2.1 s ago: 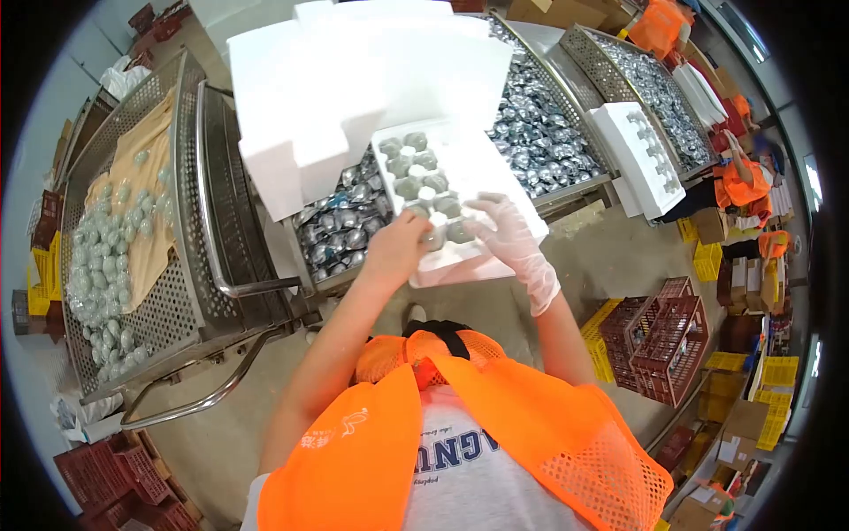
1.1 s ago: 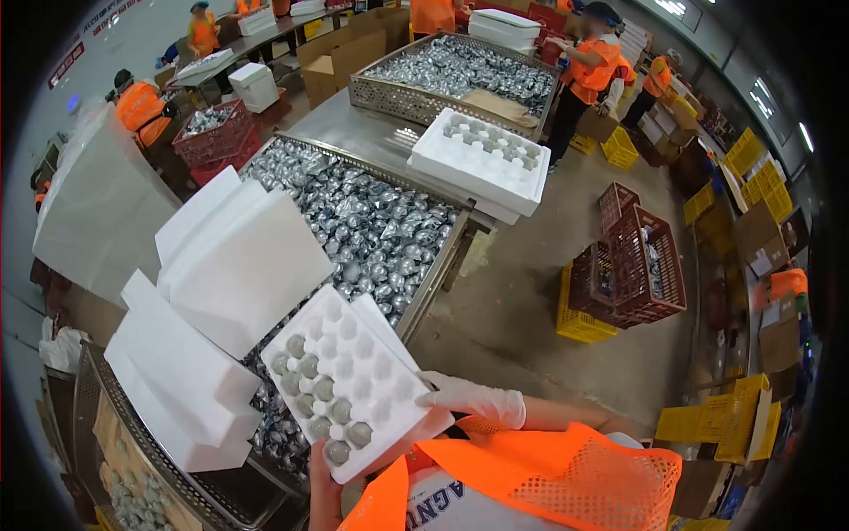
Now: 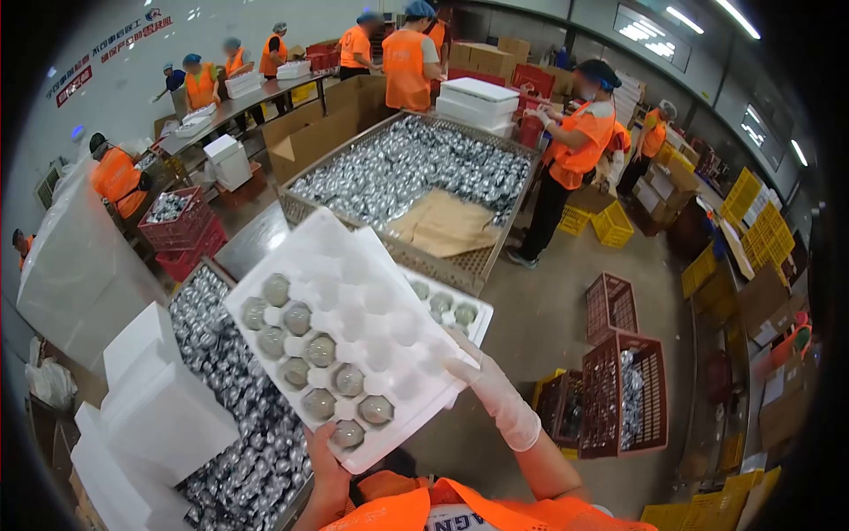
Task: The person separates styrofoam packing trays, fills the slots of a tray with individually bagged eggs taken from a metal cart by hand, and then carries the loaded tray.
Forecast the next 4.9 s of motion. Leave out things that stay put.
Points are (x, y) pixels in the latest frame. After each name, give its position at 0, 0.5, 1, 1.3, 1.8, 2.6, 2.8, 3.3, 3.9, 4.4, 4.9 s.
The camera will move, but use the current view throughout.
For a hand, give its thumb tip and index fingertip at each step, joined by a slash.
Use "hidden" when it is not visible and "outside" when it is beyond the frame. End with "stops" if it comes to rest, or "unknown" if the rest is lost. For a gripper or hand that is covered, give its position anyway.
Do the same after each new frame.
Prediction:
white foam tray loaded with eggs: (348, 339) (402, 299) (405, 298) (398, 306) (276, 408) stops
left hand: (333, 426)/(323, 404) (378, 361)/(395, 356) (397, 351)/(401, 348) (414, 366)/(407, 359) (424, 426)/(416, 419) outside outside outside outside outside outside
right hand: (447, 364)/(449, 328) (479, 310)/(475, 293) (486, 284)/(477, 283) (480, 282)/(472, 277) (487, 384)/(480, 388) outside outside outside outside (235, 530)/(230, 527) outside

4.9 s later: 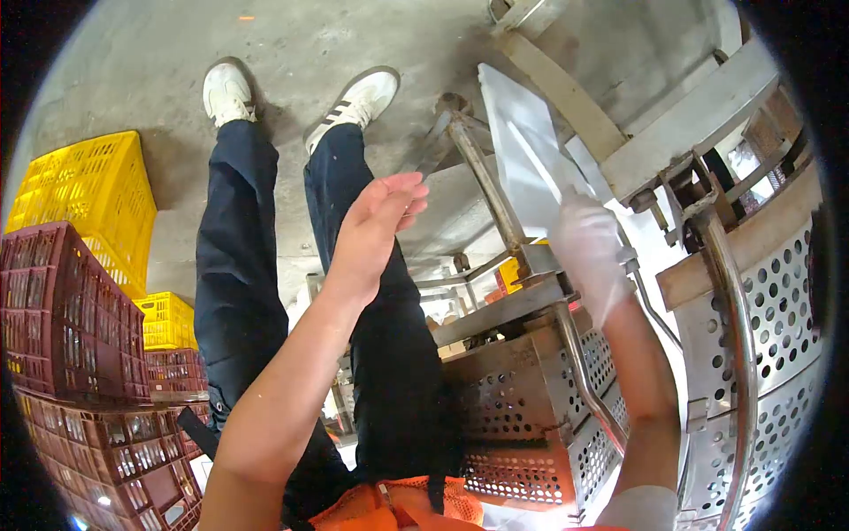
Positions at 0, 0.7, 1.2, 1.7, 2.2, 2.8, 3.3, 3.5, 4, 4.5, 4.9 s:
white dimpled foam lid: (520, 149) (525, 128) outside hidden hidden (515, 485) (501, 411) (519, 497) (531, 490) stops
white dimpled foam lid: (550, 166) (549, 127) outside hidden hidden hidden hidden hidden hidden hidden hidden
white foam egg tray: (630, 454) (630, 454) (630, 454) (630, 454) (630, 454) (630, 454) (630, 454) (630, 454) (629, 470) outside hidden
left hand: (405, 187)/(417, 178) (382, 173)/(397, 164) (105, 428)/(144, 380) unknown
right hand: (564, 219)/(571, 201) (533, 156)/(545, 129) unknown

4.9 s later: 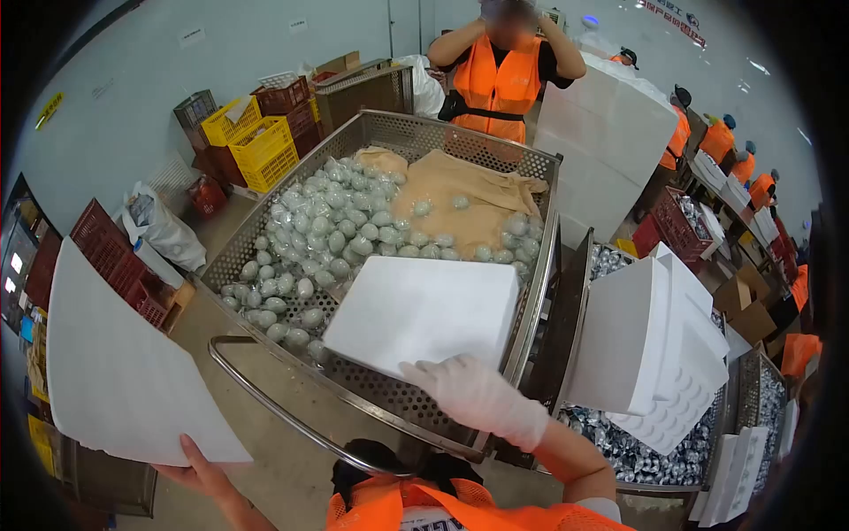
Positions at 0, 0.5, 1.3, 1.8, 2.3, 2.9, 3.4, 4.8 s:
white dimpled foam lid: (119, 372) (179, 273) (395, 263) (548, 259) (438, 333) (423, 316) (426, 318) (440, 295)
white foam egg tray: (424, 316) (421, 329) (400, 367) (412, 333) (417, 346) (406, 335) (409, 331) (396, 339)
left hand: (175, 435)/(143, 433) (156, 336)/(161, 322) (325, 277)/(337, 273) (358, 295)/(357, 293) (356, 293)/(362, 310) (338, 275)/(363, 307) (342, 277)/(366, 301) (294, 299)/(303, 280)
right hand: (450, 399)/(417, 367) (460, 375)/(477, 339) (470, 306)/(455, 293) (585, 337)/(578, 325) (497, 347)/(517, 330) (506, 373)/(479, 361) (463, 380)/(474, 363) (472, 328)/(498, 309)

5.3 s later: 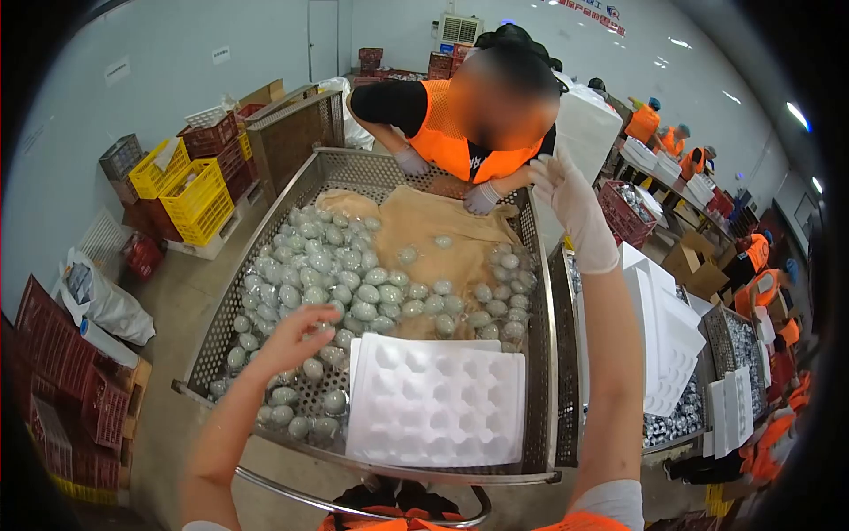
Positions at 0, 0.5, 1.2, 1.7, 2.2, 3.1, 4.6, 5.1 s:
white dimpled foam lid: (444, 345) (444, 345) (444, 345) (444, 345) (444, 345) (444, 345) (436, 404) (451, 415)
left hand: (330, 338)/(337, 317) (495, 101)/(497, 87) (517, 86)/(508, 76) (515, 81)/(497, 65) (500, 84)/(483, 72) (524, 72)/(524, 77) (371, 390)/(364, 374) (389, 406)/(381, 379)
right hand: (560, 148)/(539, 159) (543, 82)/(534, 81) (525, 92)/(526, 89) (532, 96)/(548, 91) (531, 102)/(549, 93) (503, 120)/(515, 113) (491, 385)/(517, 357) (509, 381)/(526, 355)

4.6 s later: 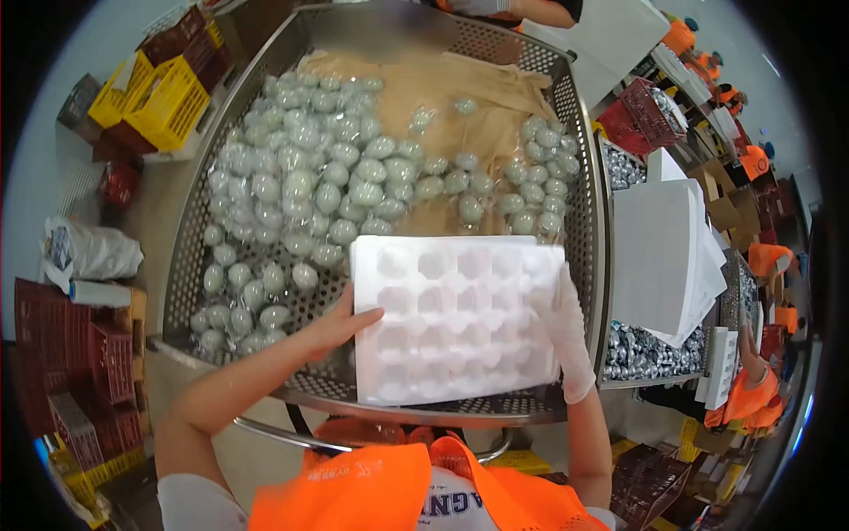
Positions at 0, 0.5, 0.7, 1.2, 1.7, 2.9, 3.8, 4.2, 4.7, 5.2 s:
white dimpled foam lid: (458, 312) (472, 325) hidden hidden hidden hidden hidden hidden hidden hidden
white foam egg tray: (459, 320) (478, 322) (464, 316) (452, 317) (472, 314) stops
bagged pale green egg: hidden hidden hidden (358, 185) (469, 239) (620, 505) (583, 514) (522, 515) hidden hidden
left hand: (382, 313)/(370, 282) (407, 333)/(392, 287) (404, 330)/(387, 285) (390, 285)/(371, 260) (411, 313)/(380, 218) (609, 522)/(633, 498) (596, 512)/(599, 507) (519, 456)/(523, 432) (512, 448)/(515, 428) (515, 496)/(522, 472)
right hand: (531, 300)/(561, 265) (551, 297)/(575, 266) (475, 228)/(473, 195) (363, 192)/(351, 178) (503, 237)/(466, 221) (616, 513)/(616, 498) (583, 520)/(584, 507) (522, 512)/(522, 513) (515, 498)/(524, 499) (606, 424)/(613, 413)

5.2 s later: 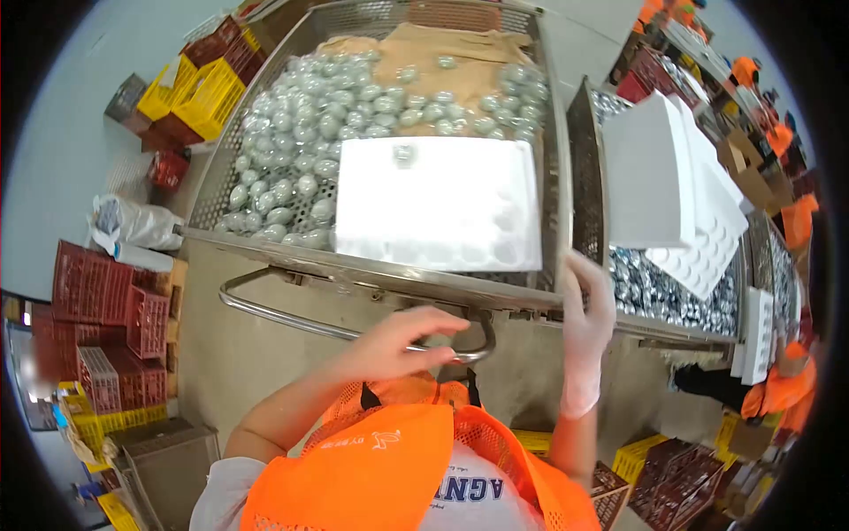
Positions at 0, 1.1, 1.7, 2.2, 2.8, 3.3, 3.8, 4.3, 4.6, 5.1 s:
bagged pale green egg: hidden (414, 106) (431, 147) (440, 152) (440, 152) (440, 152) (440, 152) hidden hidden hidden
bagged pale green egg: hidden (325, 205) (318, 127) (371, 129) (334, 116) (347, 107) (556, 401) (531, 498) hidden hidden
bagged pale green egg: hidden hidden (425, 109) (446, 127) (370, 140) (375, 154) (375, 154) hidden hidden hidden
left hand: (449, 353)/(463, 325) (322, 220)/(326, 201) (318, 131)/(320, 119) (368, 138)/(367, 126) (321, 109)/(337, 114) (339, 119)/(346, 102) (314, 232)/(323, 220) (308, 201)/(306, 191) (301, 196)/(298, 189) (316, 186)/(313, 189)
right hand: (570, 276)/(572, 256) (412, 129)/(413, 114) (425, 156)/(428, 141) (442, 136)/(452, 131) (369, 153)/(375, 134) (344, 128)/(358, 108) (571, 408)/(563, 394) (531, 496)/(530, 497) (531, 492)/(536, 490) (560, 439)/(557, 429)

